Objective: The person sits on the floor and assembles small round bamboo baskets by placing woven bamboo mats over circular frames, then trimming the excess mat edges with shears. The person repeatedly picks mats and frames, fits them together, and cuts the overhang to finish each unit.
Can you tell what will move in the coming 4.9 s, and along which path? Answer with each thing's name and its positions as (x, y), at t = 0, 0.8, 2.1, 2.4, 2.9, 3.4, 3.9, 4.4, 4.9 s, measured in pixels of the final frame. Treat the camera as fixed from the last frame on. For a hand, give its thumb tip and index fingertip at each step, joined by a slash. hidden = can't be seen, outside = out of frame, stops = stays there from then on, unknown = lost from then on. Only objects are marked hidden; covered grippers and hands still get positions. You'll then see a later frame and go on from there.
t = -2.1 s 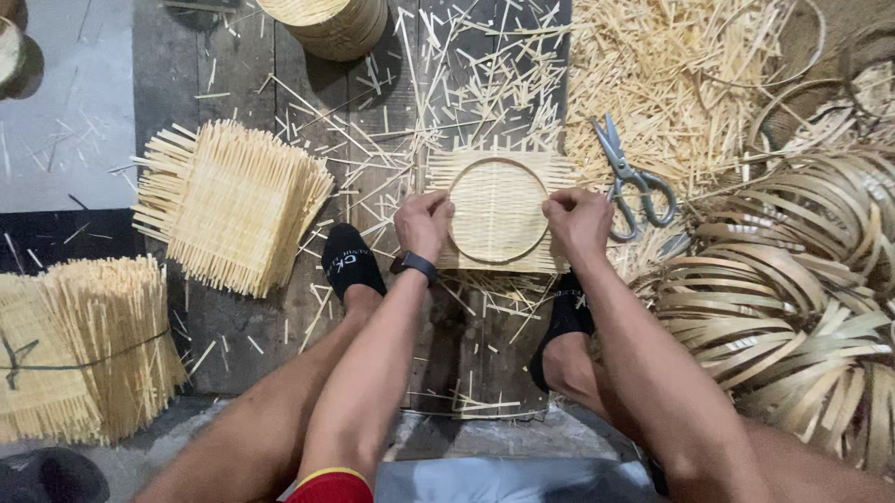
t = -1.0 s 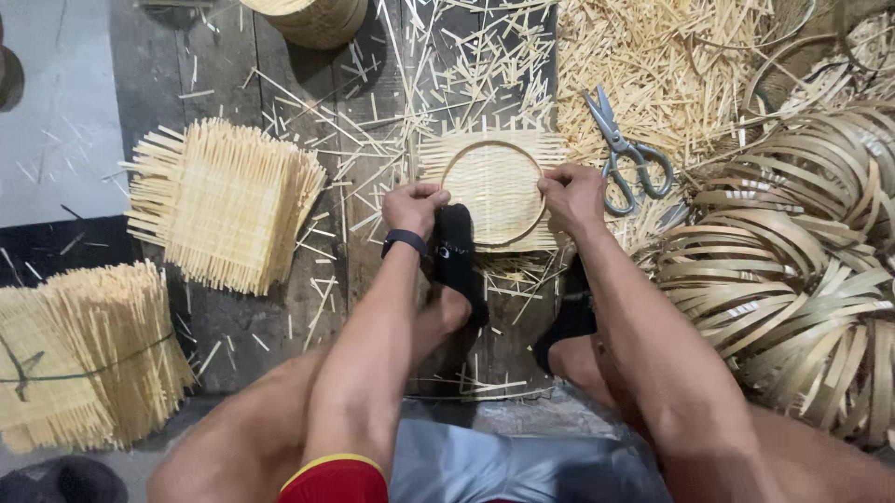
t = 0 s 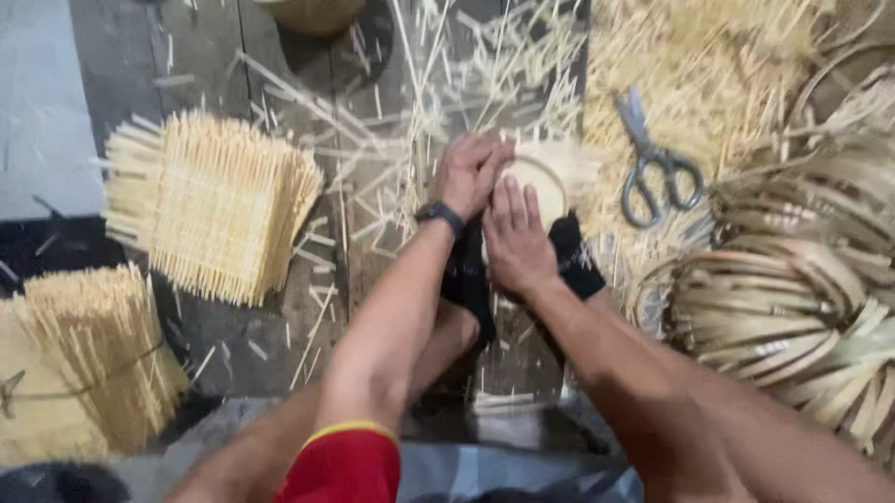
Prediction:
woven bamboo mat: (538, 189) (505, 211) hidden hidden hidden hidden hidden hidden hidden
thin bamboo ring: (523, 204) (505, 208) (494, 227) (500, 224) (498, 235) (501, 248) (503, 242) (496, 247) (503, 247)
round wooden mold with block handle: hidden hidden (496, 220) (500, 222) (498, 232) (501, 244) (504, 238) (499, 245) (505, 247)
large metal shears: (652, 161) (652, 161) (621, 216) (590, 233) (582, 219) (566, 215) (564, 215) (578, 221) (575, 222)
left hand: (502, 151)/(505, 145) (498, 154)/(491, 153) (512, 244)/(493, 179) (505, 245)/(494, 189) (533, 253)/(510, 204) (505, 281)/(530, 234) (523, 266)/(495, 202) (506, 282)/(519, 220) (527, 276)/(516, 227)
right hand: (486, 247)/(485, 194) (549, 128)/(532, 153) (602, 247)/(617, 252) (598, 256)/(617, 224) (598, 234)/(622, 223) (582, 242)/(608, 222) (584, 239)/(602, 217) (592, 238)/(614, 229) (594, 241)/(616, 225)

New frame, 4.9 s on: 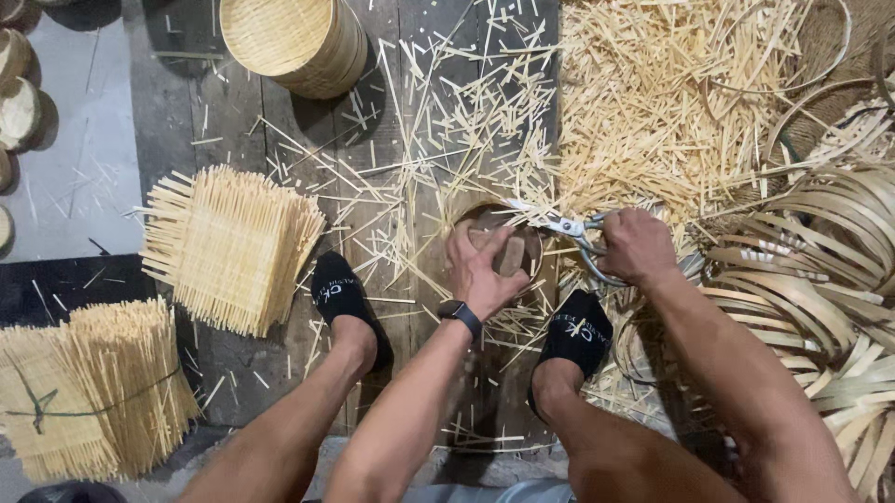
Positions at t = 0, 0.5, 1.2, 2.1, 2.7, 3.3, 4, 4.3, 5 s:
thin bamboo ring: (496, 249) (494, 253) (492, 257) (494, 265) (495, 263) (509, 270) (510, 269) (508, 271) (506, 250)
round wooden mold with block handle: (499, 249) (497, 253) (493, 256) (496, 265) (495, 265) (509, 272) (509, 264) (508, 268) (525, 265)
large metal shears: (576, 229) (577, 231) (577, 233) (595, 226) (656, 191) (641, 193) stops
left hand: (519, 276)/(509, 230) (515, 293)/(519, 249) (509, 281)/(486, 219) (497, 297)/(528, 248) (474, 224)/(471, 233) (493, 215)/(488, 216) (466, 260)/(461, 256) (480, 291)/(483, 285) (492, 252)/(489, 237)
right hand: (594, 247)/(617, 232) (590, 247)/(617, 232) (594, 248)/(612, 236) (599, 245)/(622, 237) (627, 223)/(648, 210) (544, 250)/(552, 247) (558, 276)/(560, 273) (545, 287)/(546, 293) (506, 288)/(536, 252)

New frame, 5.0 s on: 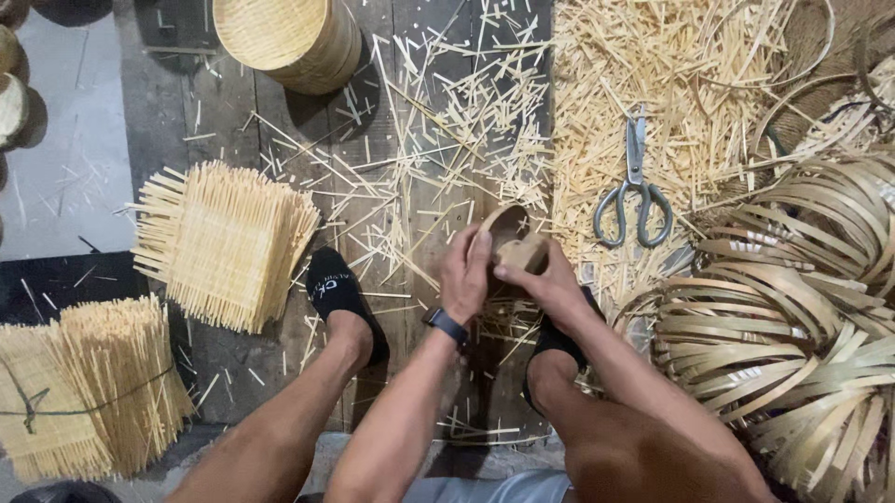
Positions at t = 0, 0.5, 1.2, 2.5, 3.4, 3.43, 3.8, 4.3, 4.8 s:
woven bamboo mat: (501, 231) (464, 246) (396, 103) outside stops
thin bamboo ring: (501, 238) (464, 247) (399, 104) outside outside outside hidden hidden hidden
round wooden mold with block handle: (519, 253) (600, 229) (590, 260) (509, 240) (476, 232) (476, 232) (476, 232) hidden hidden
woven bamboo mat: hidden hidden hidden (215, 235) (216, 232) (215, 234) (350, 193) (480, 234) (496, 238)
left hand: (487, 239)/(484, 226) (418, 212)/(424, 227) (384, 160)/(400, 147) (473, 218)/(469, 218) (250, 251)/(244, 252) (238, 247)/(233, 245) (374, 256)/(378, 236) (437, 244)/(402, 225) (441, 241)/(425, 229)
right hand: (500, 275)/(531, 241) (614, 244)/(618, 231) (606, 269)/(602, 247) (543, 235)/(516, 221) (548, 259)/(538, 268) (549, 259)/(538, 268) (557, 234)/(533, 242) (527, 244)/(531, 234) (571, 250)/(598, 231)

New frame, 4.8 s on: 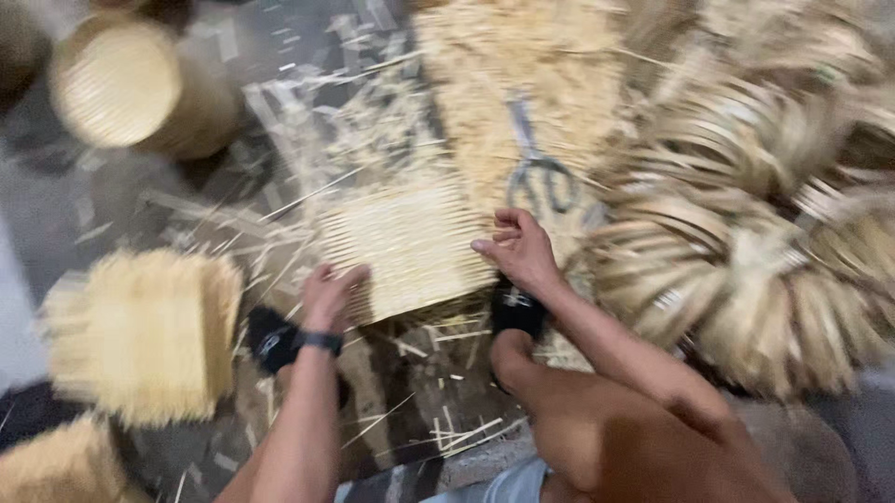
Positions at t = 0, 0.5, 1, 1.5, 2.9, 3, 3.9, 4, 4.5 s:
thin bamboo ring: hidden outside outside (506, 301) (400, 264) (425, 297) (409, 288) (408, 289) (406, 246)
left hand: (365, 269)/(346, 263) (324, 249)/(274, 244) (370, 235)/(350, 214) (403, 244)/(442, 237) (288, 239)/(315, 248) (315, 245)/(337, 254) (338, 222)/(348, 250) (339, 218)/(337, 245) (337, 232)/(335, 226)
right hand: (482, 240)/(500, 217) (876, 286)/(892, 281) outside (574, 300)/(584, 209) (460, 195)/(448, 216) (455, 201)/(450, 226) (443, 208)/(474, 255) (445, 201)/(478, 250) (448, 208)/(449, 189)

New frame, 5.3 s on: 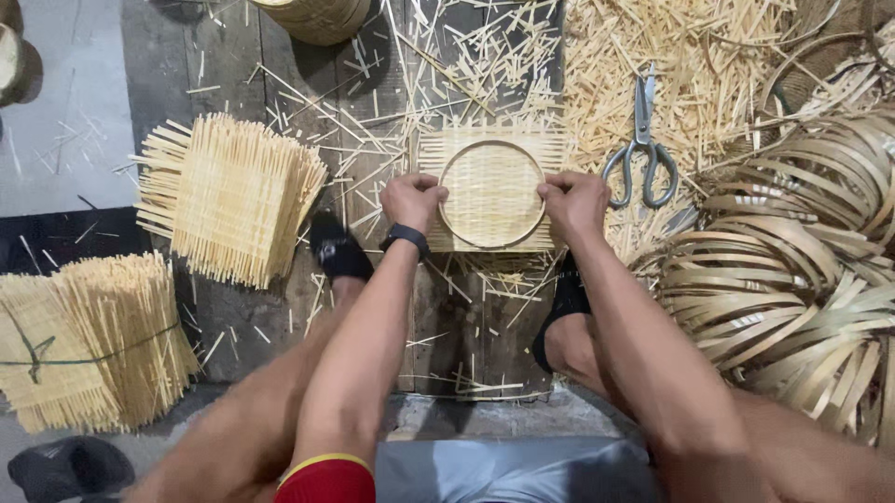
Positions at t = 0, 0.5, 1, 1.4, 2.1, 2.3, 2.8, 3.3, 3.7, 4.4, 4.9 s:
large metal shears: (642, 144) (642, 144) (642, 144) (642, 144) (642, 144) (642, 144) (642, 144) (642, 144) (617, 162) (566, 208) (569, 206)
woven bamboo mat: (492, 190) (492, 190) (492, 190) (492, 190) (523, 198) (505, 213) (490, 212) (506, 209) (496, 209) (499, 192) (504, 201)
thin bamboo ring: (492, 194) (495, 200) (489, 199) (494, 203) (507, 211) (496, 212) (483, 213) (493, 212) (486, 220) (491, 206) (496, 215)
left hand: (442, 194)/(434, 185) (446, 191)/(439, 185) (441, 196)/(433, 188) (444, 199)/(436, 188) (488, 151)/(494, 147) (486, 154)/(488, 155) (489, 169)/(484, 155) (489, 268)/(513, 253) (500, 257)/(495, 190) (513, 227)/(481, 184) (507, 242)/(498, 190)
right hand: (544, 189)/(550, 180) (548, 189)/(554, 181) (544, 193)/(548, 183) (534, 210)/(542, 177) (478, 258)/(478, 208) (509, 157)/(518, 154) (505, 161)/(491, 158) (638, 211)/(651, 212) (597, 207)/(628, 186) (561, 236)/(586, 229) (582, 216)/(594, 214)

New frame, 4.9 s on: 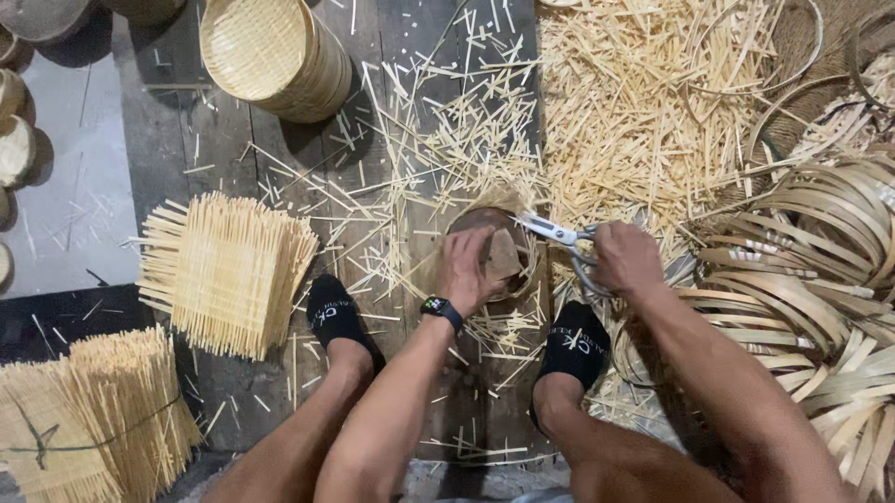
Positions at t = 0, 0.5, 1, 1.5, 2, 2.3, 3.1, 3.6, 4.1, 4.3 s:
large metal shears: (571, 240) (569, 236) (563, 229) (560, 229) (569, 241) (570, 234) (560, 243) (568, 245) (577, 245) (610, 244)
left hand: (506, 279)/(492, 228) (516, 284)/(475, 224) (499, 307)/(519, 246) (511, 281)/(487, 223) (494, 293)/(491, 232) (516, 273)/(478, 227) (514, 297)/(508, 239) (504, 300)/(497, 234) (505, 300)/(515, 246) (509, 295)/(516, 244)
right hand: (591, 245)/(605, 242) (581, 249)/(610, 235) (579, 249)/(604, 230) (575, 256)/(602, 236) (581, 253)/(604, 240) (576, 264)/(612, 234) (577, 261)/(599, 248) (585, 263)/(605, 246) (596, 262)/(610, 260) (605, 266)/(636, 277)

